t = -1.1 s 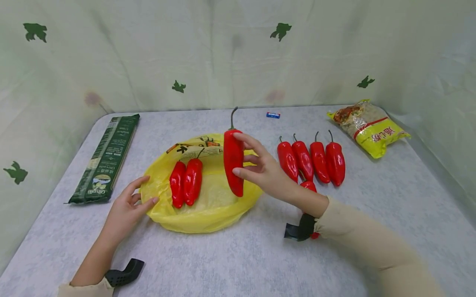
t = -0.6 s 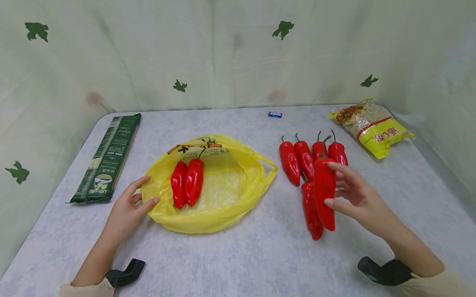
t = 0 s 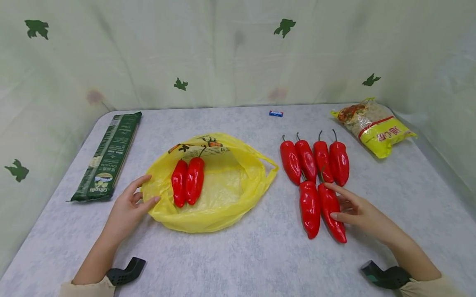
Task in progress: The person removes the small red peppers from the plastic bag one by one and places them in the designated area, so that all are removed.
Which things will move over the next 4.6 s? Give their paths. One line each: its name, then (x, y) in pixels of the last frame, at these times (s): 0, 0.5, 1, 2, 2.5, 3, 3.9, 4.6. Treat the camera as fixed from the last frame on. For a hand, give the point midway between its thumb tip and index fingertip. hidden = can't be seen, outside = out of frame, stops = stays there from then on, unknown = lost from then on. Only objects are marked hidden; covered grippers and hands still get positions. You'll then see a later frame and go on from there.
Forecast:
red pepper: (195, 181) (195, 181) (195, 181) (195, 181) (194, 181) (195, 181) (201, 186) (223, 195)
right hand: (320, 198) (320, 195) (291, 178) (190, 175) (186, 175) (181, 175) (183, 182) (210, 190)

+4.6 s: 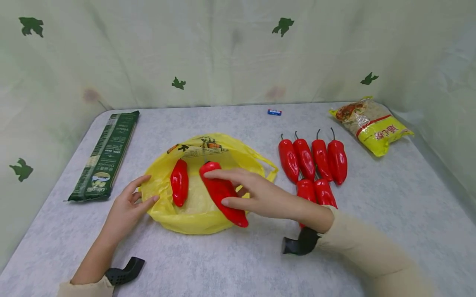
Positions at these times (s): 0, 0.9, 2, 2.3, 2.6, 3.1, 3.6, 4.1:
red pepper: (222, 194) (350, 201) (345, 206) stops
right hand: (209, 189) (338, 189) (336, 191) (329, 184) (275, 182) (201, 175) (185, 181) (178, 180)

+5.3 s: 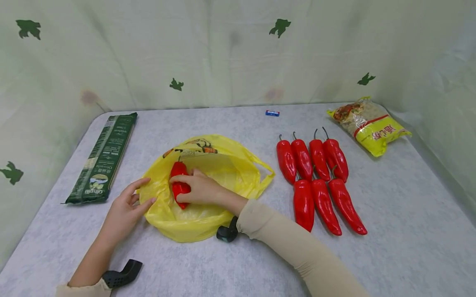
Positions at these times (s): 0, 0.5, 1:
red pepper: (180, 185) (190, 185) hidden
right hand: (166, 190) (176, 187) unknown

